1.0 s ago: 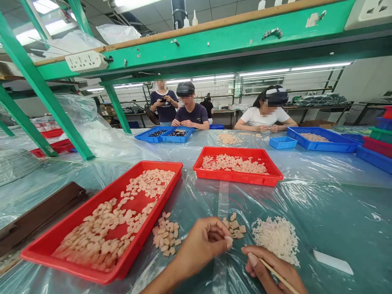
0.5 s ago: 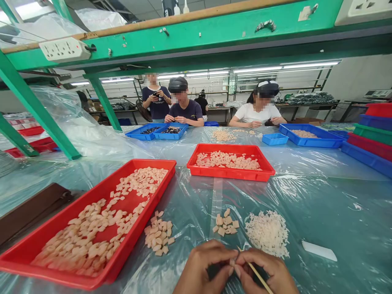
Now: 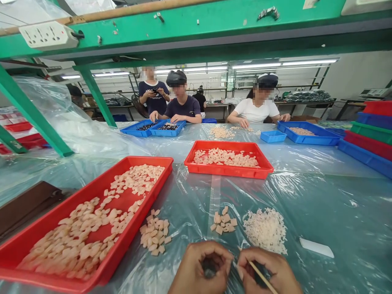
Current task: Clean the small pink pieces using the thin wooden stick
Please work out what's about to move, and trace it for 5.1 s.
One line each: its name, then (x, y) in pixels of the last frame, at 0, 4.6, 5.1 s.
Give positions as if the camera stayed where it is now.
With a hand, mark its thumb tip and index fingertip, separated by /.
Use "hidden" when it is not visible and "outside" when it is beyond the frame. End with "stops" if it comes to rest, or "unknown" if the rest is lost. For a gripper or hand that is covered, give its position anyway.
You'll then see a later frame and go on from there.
small pink piece: (233, 262) (225, 264) (227, 265)
left hand: (226, 265)/(232, 261) (229, 264)/(227, 263) (235, 269)/(234, 263)

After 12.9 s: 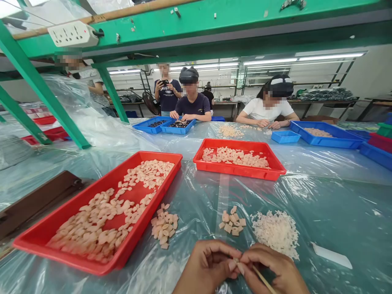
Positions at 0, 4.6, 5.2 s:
left hand: (241, 263)/(240, 259) (172, 215)/(176, 221) (230, 249)/(227, 247)

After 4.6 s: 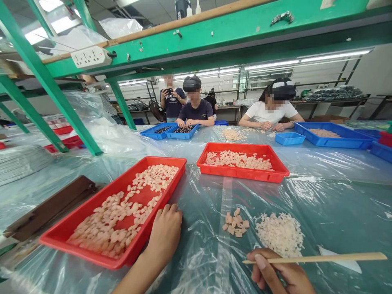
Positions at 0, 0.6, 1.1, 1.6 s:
small pink piece: hidden (228, 249) (243, 264) (230, 246)
left hand: (178, 216)/(182, 222) (232, 248)/(231, 246) (250, 266)/(250, 262) (240, 253)/(238, 252)

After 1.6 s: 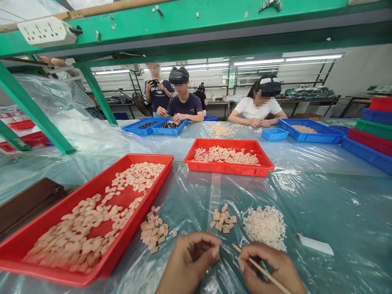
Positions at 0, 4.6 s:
left hand: (227, 253)/(225, 252) (211, 251)/(212, 247)
right hand: (245, 258)/(242, 266) (236, 257)/(227, 260)

